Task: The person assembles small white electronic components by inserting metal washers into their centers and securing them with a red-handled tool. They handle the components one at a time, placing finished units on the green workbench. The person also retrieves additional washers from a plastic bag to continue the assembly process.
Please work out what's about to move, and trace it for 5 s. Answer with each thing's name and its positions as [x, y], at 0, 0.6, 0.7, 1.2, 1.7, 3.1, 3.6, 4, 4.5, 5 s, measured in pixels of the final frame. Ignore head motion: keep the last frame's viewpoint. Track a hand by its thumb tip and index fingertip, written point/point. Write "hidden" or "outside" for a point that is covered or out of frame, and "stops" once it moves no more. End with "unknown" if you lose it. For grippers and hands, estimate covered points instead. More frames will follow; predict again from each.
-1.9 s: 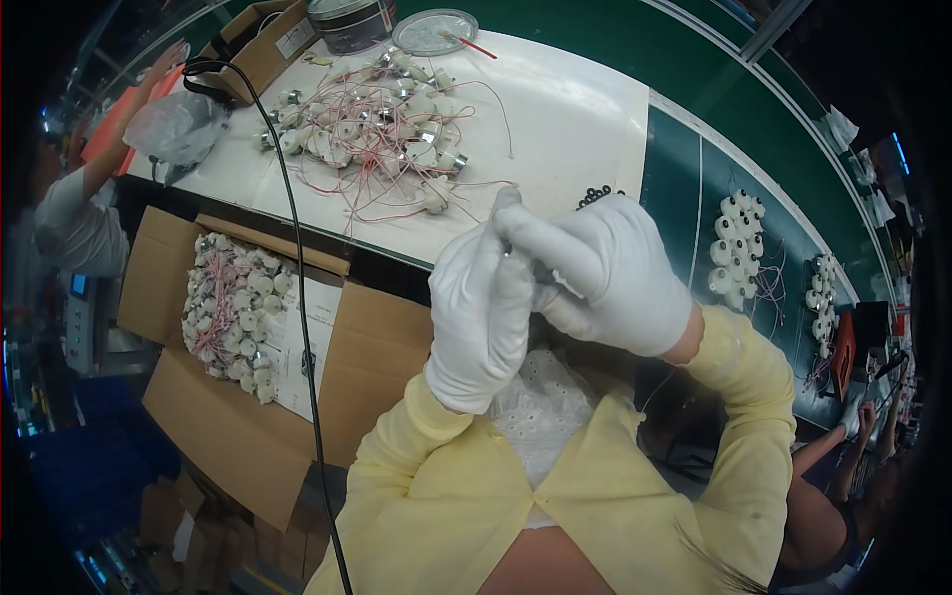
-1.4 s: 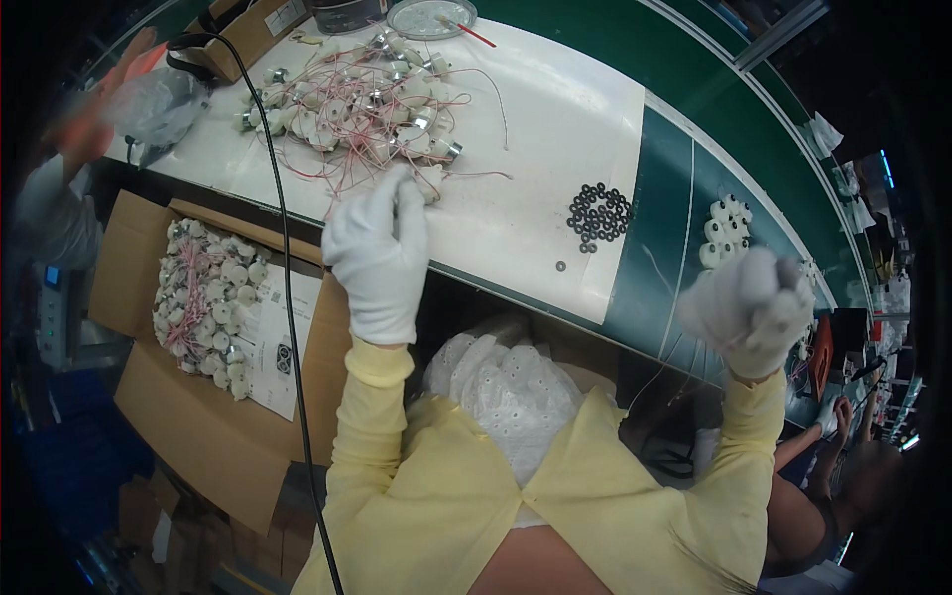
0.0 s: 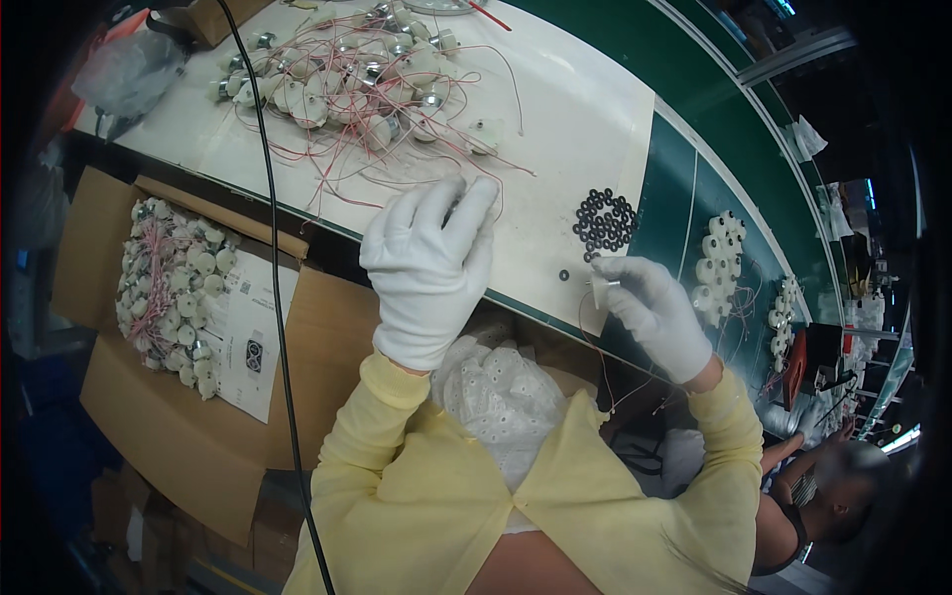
white round motor with red wires: [607, 278] [571, 287] [581, 300] [598, 295] [593, 287] hidden [725, 338] [781, 275] [755, 242] [750, 248]
white round motor with red wires: hidden hidden hidden hidden hidden [433, 219] [424, 224] [419, 221] [408, 221] [407, 220]
left hand: [481, 215]/[482, 180] [478, 216]/[476, 171] [476, 217]/[478, 172] [475, 216]/[478, 174] [472, 215]/[476, 172] [449, 216]/[453, 172] [444, 218]/[443, 178] [441, 216]/[442, 177] [428, 220]/[431, 177] [428, 219]/[431, 176]
right hand: [606, 293]/[595, 265] [591, 298]/[572, 278] [599, 308]/[579, 288] [616, 307]/[606, 283] [598, 304]/[602, 285] [606, 311]/[628, 288] [678, 358]/[675, 326] [756, 281]/[747, 255] [741, 252]/[734, 231] [742, 236]/[737, 227]

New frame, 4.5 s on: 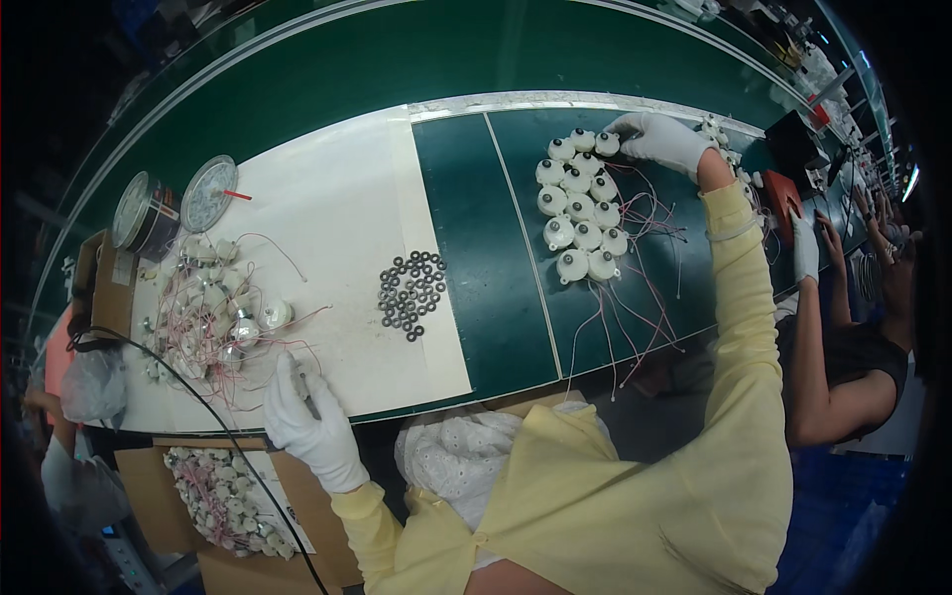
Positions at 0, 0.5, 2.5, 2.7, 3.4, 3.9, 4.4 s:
white round motor with red wires: [302, 385] [302, 385] [616, 384] [605, 360] [557, 362] hidden hidden
tangled pile of white motors with red wires: [204, 312] [204, 312] [222, 302] [230, 310] [247, 314] [265, 293] [244, 326]
left hand: [309, 379]/[283, 356] [308, 378]/[282, 355] [202, 220]/[185, 214] [232, 232]/[221, 236] [147, 315]/[146, 305] [199, 234]/[197, 228] [190, 292]/[178, 275]
right hand: [624, 150]/[605, 136] [610, 136]/[602, 131] [647, 312]/[602, 378] [611, 301]/[559, 347] [574, 303]/[498, 338] [560, 307]/[515, 355] [515, 325]/[549, 335]

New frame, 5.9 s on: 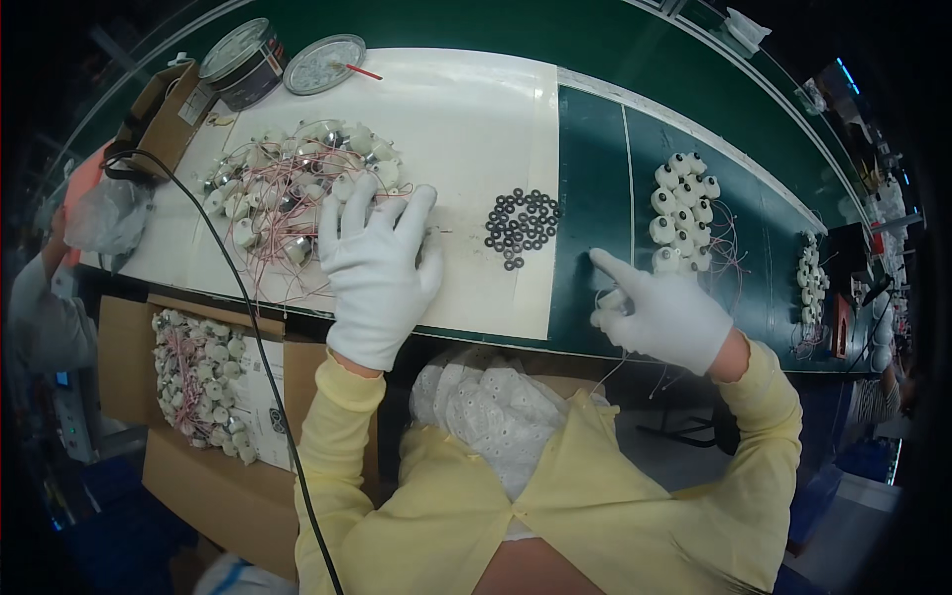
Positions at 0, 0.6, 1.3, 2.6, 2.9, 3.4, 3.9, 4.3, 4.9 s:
white round motor with red wires: [610, 308] [608, 307] [601, 291] [548, 265] [545, 266] [575, 285] [606, 277] [777, 300] [780, 292]
left hand: [425, 234]/[428, 189] [430, 245]/[428, 201] [429, 245]/[430, 199] [440, 244]/[435, 207] [440, 244]/[437, 207] [440, 241]/[431, 209] [431, 249]/[432, 204] [424, 243]/[422, 203] [419, 243]/[419, 204]
right hand: [607, 319]/[605, 263] [610, 319]/[604, 273] [604, 292]/[623, 243] [556, 284]/[534, 242] [552, 284]/[529, 241] [588, 298]/[564, 276] [596, 297]/[595, 260] [789, 292]/[753, 272] [789, 266]/[773, 260]

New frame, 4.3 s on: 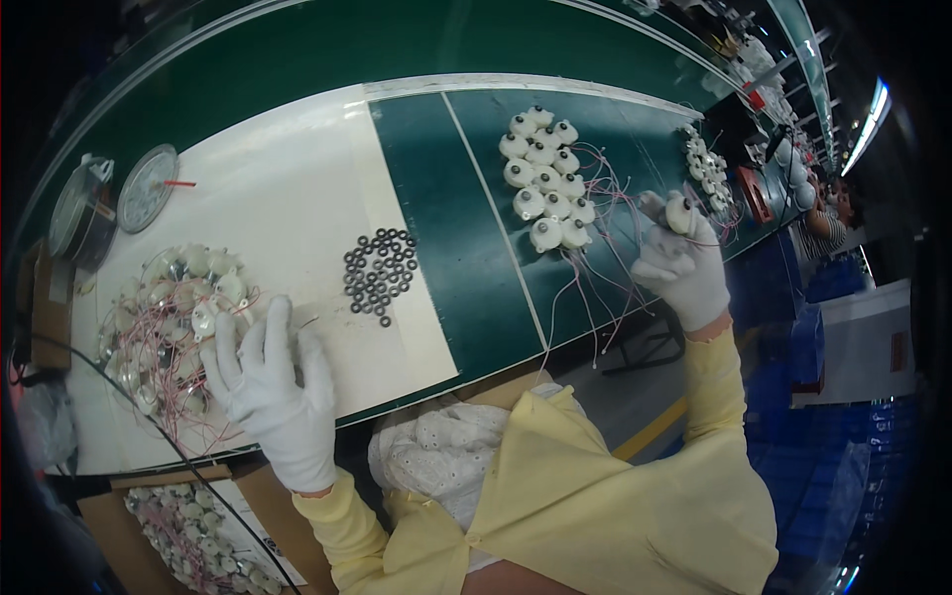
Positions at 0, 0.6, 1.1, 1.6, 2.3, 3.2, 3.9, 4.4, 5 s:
white round motor with red wires: [681, 213] [682, 197] [710, 227] [590, 162] [569, 153] [583, 155] stops
white round motor with red wires: [208, 317] [208, 317] [208, 317] [208, 317] hidden [280, 422] [517, 343] [526, 335] [476, 276]
left hand: [299, 336]/[278, 298] [296, 337]/[276, 300] [293, 340]/[274, 302] [292, 339]/[275, 300] [281, 337]/[245, 306] [293, 409]/[257, 358] [238, 287]/[209, 256] [264, 303]/[243, 273] [323, 344]/[305, 312]
right hand: [691, 200]/[644, 199] [679, 169]/[660, 171] [711, 212]/[692, 233] [575, 144]/[597, 162] [562, 129]/[584, 131] [344, 478]/[291, 398] [573, 270]/[494, 360] [574, 285]/[508, 342] [454, 287]/[460, 263]

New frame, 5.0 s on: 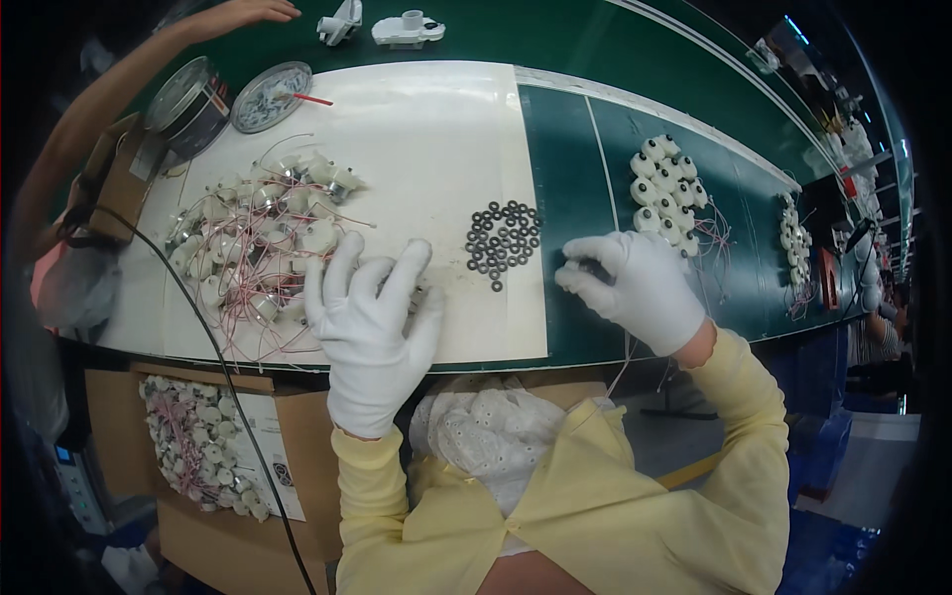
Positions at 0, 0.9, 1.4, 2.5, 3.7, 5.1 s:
white round motor with red wires: [583, 272] [567, 247] [562, 255] [570, 287] hidden hidden
left hand: [425, 290]/[420, 254] [437, 304]/[422, 249] [444, 308]/[435, 257] [433, 294]/[417, 251] [415, 294]/[404, 251] [437, 300]/[413, 259]
right hand: [564, 275]/[575, 256] [568, 256]/[555, 225] [562, 267]/[560, 241] [598, 289]/[594, 271] [568, 311]/[577, 270] [645, 274]/[663, 194]

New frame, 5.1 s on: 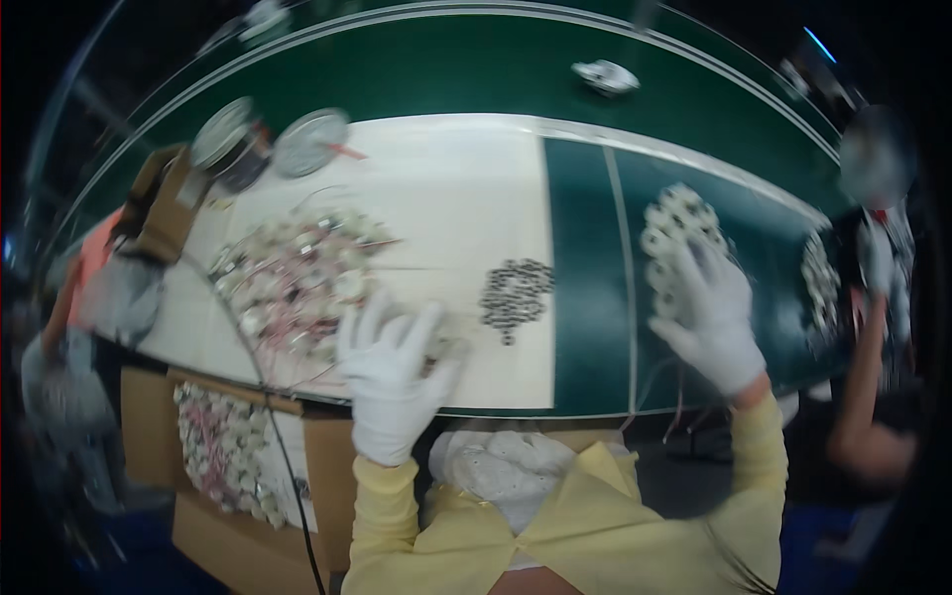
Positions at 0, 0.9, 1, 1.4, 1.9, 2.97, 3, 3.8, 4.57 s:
red-handled brush: [342, 150] [318, 131] [315, 126] [335, 119] [330, 115] [322, 105] [324, 105] [525, 98] [706, 199]
left hand: [455, 347]/[433, 310] [474, 345]/[450, 308] [475, 347]/[452, 307] [475, 347]/[452, 307] [476, 347]/[453, 307] [474, 344]/[450, 306] [474, 344]/[450, 306] [474, 342]/[453, 308] [435, 359]/[422, 314]
right hand: [658, 327]/[677, 247] [327, 135]/[330, 119] [309, 124]/[320, 120] [332, 107]/[341, 117] [328, 104]/[335, 116] [321, 97]/[333, 112] [322, 97]/[335, 112] [583, 57]/[559, 88] [721, 194]/[698, 194]

